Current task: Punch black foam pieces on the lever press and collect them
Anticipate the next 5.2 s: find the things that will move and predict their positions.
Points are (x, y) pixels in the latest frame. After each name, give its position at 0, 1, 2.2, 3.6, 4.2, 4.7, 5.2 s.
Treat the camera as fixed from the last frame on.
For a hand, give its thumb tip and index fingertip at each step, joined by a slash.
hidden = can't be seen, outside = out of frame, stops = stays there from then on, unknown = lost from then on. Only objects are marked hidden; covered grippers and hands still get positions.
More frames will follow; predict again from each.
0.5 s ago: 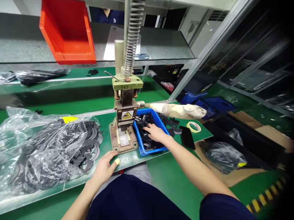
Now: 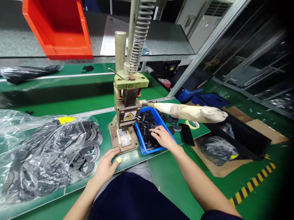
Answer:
tape-wrapped press lever: (185, 112) (185, 112) (185, 112) hidden (158, 133) (155, 132) hidden
small black plastic strip: (152, 131) (124, 150) (126, 149) (119, 132) hidden hidden hidden
curved black foam piece: hidden hidden hidden hidden hidden (93, 142) (101, 138)
left hand: (118, 158)/(121, 152) (121, 153)/(120, 151) (119, 157)/(122, 153) (116, 139)/(123, 135) (110, 141)/(114, 138) (90, 147)/(94, 145) (100, 141)/(101, 139)
right hand: (153, 132)/(150, 130) (124, 151)/(123, 150) (125, 150)/(125, 152) unknown

